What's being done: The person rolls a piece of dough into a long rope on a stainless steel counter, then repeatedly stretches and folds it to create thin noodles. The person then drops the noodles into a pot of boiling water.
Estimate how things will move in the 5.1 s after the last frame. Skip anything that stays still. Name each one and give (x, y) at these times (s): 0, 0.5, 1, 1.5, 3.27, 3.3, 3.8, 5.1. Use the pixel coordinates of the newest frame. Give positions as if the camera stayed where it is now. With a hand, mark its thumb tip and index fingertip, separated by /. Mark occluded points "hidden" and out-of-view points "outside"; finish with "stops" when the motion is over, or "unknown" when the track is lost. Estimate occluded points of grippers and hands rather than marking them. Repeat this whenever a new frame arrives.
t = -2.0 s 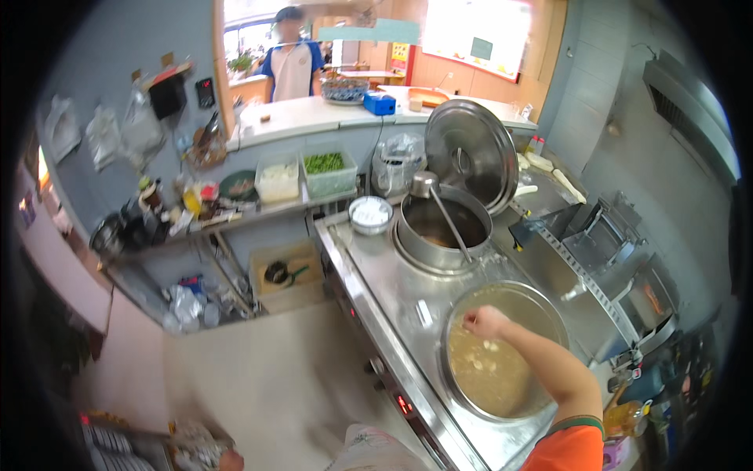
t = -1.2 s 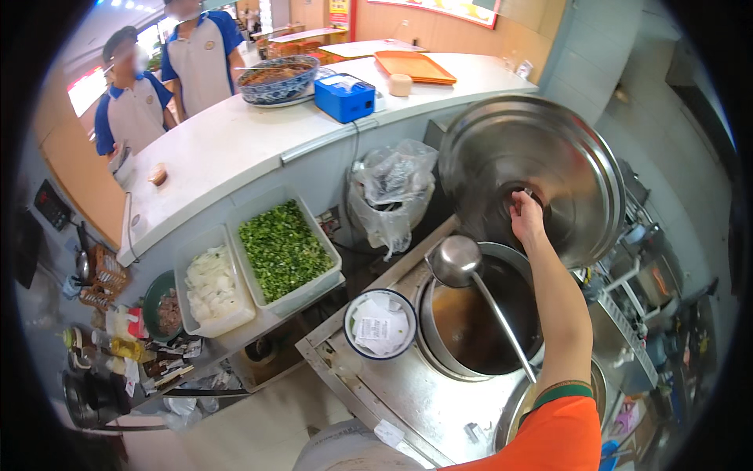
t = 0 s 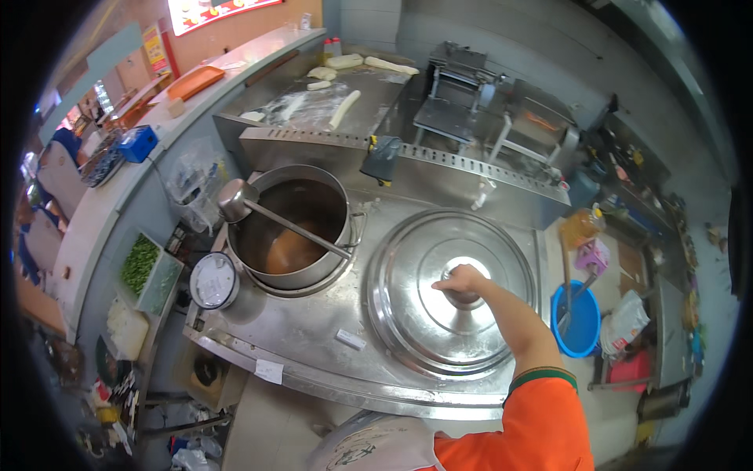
long dough rope / noodle strands: (344, 108) (344, 108) (344, 108) (344, 108) (344, 108) (344, 108) (341, 108) (331, 125)
left hand: (281, 453)/(282, 455) outside (447, 406)/(447, 405) (455, 413)/(450, 415) (444, 141)/(437, 145) (438, 138)/(430, 141) (353, 104)/(342, 99) (328, 128)/(311, 132)
right hand: (436, 288)/(456, 288) (446, 378)/(451, 361) outside (621, 401)/(620, 403) (497, 157)/(497, 158) (492, 154)/(492, 154) (356, 97)/(347, 96) (334, 110)/(323, 105)

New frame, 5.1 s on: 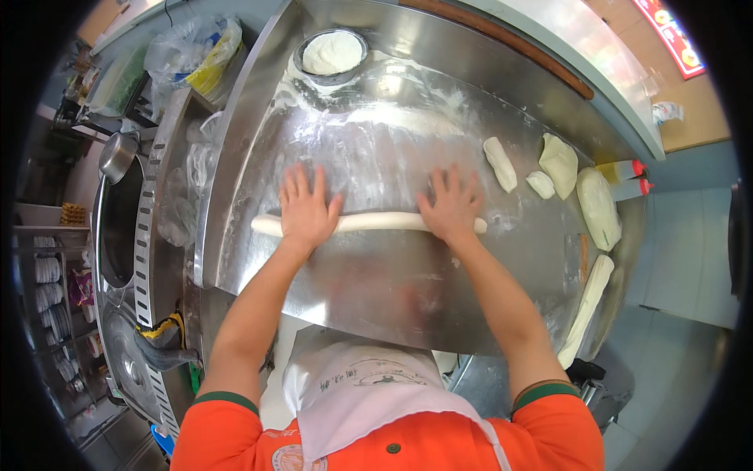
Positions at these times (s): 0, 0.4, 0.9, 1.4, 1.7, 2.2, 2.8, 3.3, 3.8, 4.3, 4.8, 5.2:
long dough rope / noodle strands: (371, 220) (359, 226) (367, 169) (364, 214) (361, 259) (363, 248) (375, 267) (365, 258) (356, 230) (364, 281) (280, 212) (386, 423)
left hand: (344, 219)/(327, 186) (284, 202)/(268, 169) (307, 128)/(295, 108) (337, 298)/(341, 269) (387, 277)/(377, 236) (379, 272)/(378, 234) (375, 295)/(365, 256) (346, 262)/(316, 227) (287, 216)/(254, 201) (295, 282)/(294, 265) (39, 247)/(42, 250) (49, 323)/(50, 329)
right hand: (420, 217)/(438, 188) (437, 213)/(449, 186) (428, 130)/(438, 116) (406, 295)/(406, 278) (371, 247)/(389, 219) (381, 261)/(393, 227) (398, 288)/(408, 256) (416, 257)/(428, 228) (428, 209)/(446, 186) (437, 277)/(442, 267) (592, 196)/(586, 210) (688, 229)/(686, 235)

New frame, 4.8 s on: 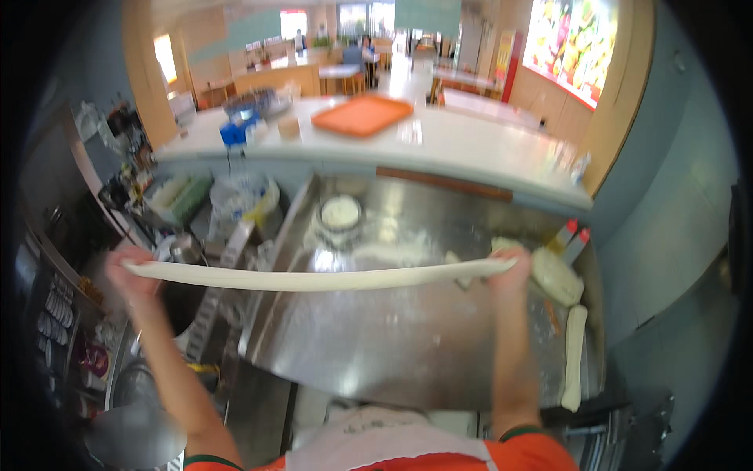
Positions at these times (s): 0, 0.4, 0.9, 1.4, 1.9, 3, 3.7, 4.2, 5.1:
long dough rope / noodle strands: (320, 281) (379, 371) (347, 279) (375, 336) (363, 333) (400, 285) (374, 331) (377, 318) (227, 162)
left hand: (122, 258)/(124, 262) (72, 327)/(73, 331) (198, 376)/(196, 374) (356, 273)/(349, 267) (353, 276)/(374, 300) (214, 292)/(217, 290) (272, 350)/(268, 338) (356, 288)/(359, 292) unknown
right hand: (515, 256)/(512, 266) (632, 234)/(632, 239) (471, 252)/(472, 252) (359, 281)/(360, 274) (347, 303)/(343, 296) (586, 248)/(583, 242) (430, 266)/(434, 267) (386, 331)/(381, 326) (413, 195)/(407, 192)

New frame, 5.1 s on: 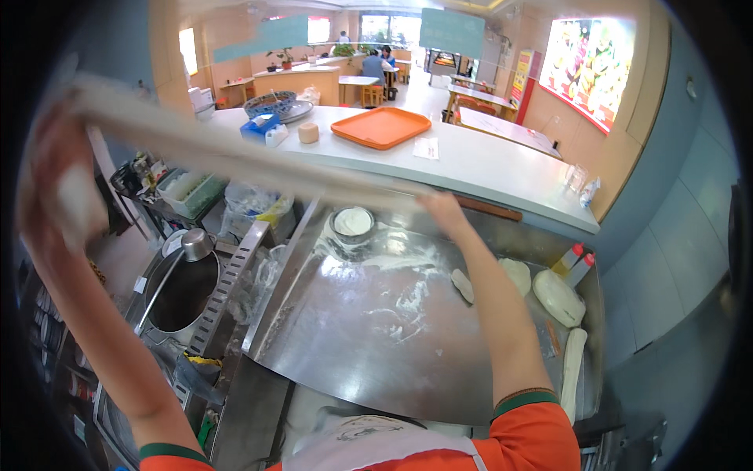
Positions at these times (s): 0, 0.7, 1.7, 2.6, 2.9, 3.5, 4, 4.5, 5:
long dough rope / noodle strands: (253, 162) (428, 274) (375, 331) (364, 326) (369, 331) (274, 235) (213, 138) (310, 279) (387, 278)
small knobbly dough scrap: hidden hidden hidden (365, 350) (474, 257) stops
left hand: (47, 145)/(56, 140) (291, 285)/(292, 292) (349, 324)/(355, 316) (343, 316)/(346, 318) (333, 318)/(340, 320) (202, 223)/(221, 253) unknown
right hand: (427, 210)/(422, 207) (556, 256)/(559, 255) (355, 335)/(349, 324) (368, 335)/(372, 335) (441, 280)/(439, 273) (328, 251)/(329, 250) (352, 179)/(346, 182) (460, 290)/(459, 285) (523, 328)/(524, 330)

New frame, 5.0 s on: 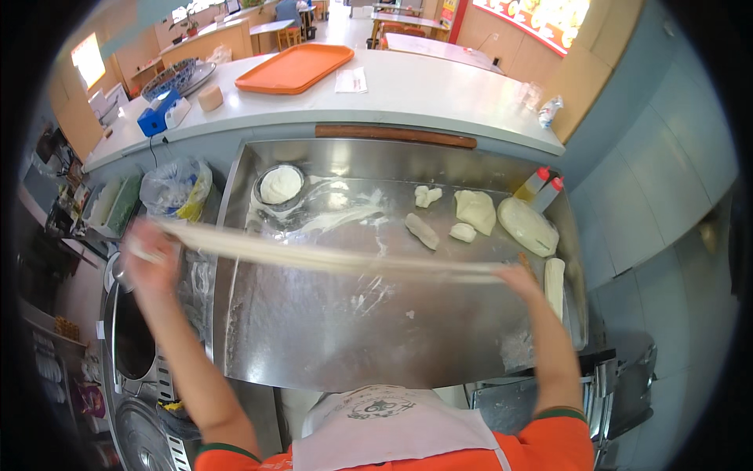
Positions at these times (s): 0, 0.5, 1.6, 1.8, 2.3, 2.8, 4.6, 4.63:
long dough rope / noodle strands: (329, 259) (323, 243) (341, 319) (350, 305) (344, 309) (348, 306) (230, 224) (219, 171)
left hand: (133, 226)/(134, 238) (224, 327)/(226, 327) (288, 351)/(286, 338) (325, 318)/(330, 310) (323, 315)/(342, 315) (327, 302)/(334, 304) unknown
right hand: (499, 272)/(499, 272) (422, 197)/(423, 195) (369, 271)/(355, 261) (330, 329)/(320, 319) (346, 334)/(334, 325) (368, 322)/(359, 309) (409, 189)/(410, 181) (404, 174)/(401, 168)

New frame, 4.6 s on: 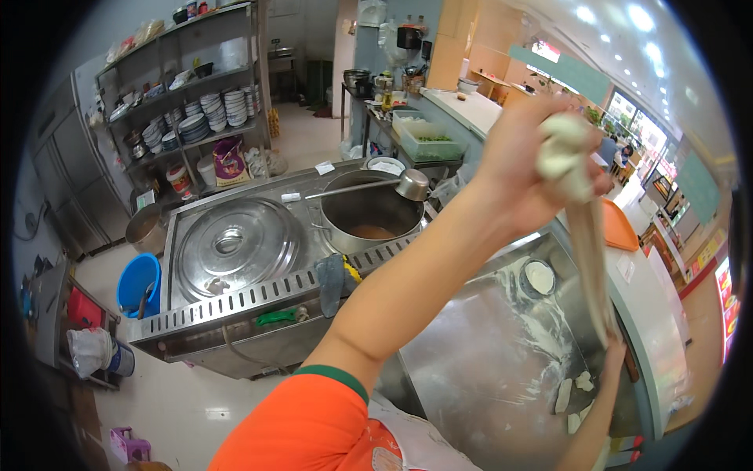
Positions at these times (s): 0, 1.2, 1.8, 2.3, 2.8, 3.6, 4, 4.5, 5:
long dough rope / noodle strands: (587, 247) (486, 352) (478, 390) (507, 389) (496, 389) (486, 390) stops
left hand: (537, 115)/(551, 130) (381, 306)/(388, 307) (402, 336)/(407, 344) (482, 373)/(488, 375) (472, 382)/(480, 393) (471, 415)/(467, 423) (475, 419)/(469, 423) (481, 420)/(472, 423) (483, 381)/(486, 389)
right hand: (603, 350)/(602, 347) (559, 361)/(560, 360) (548, 399)/(547, 393) (485, 389)/(487, 378) (465, 400)/(470, 388) (481, 406)/(479, 403) (469, 397)/(465, 397) (488, 417)/(488, 419) (466, 428)/(463, 421)

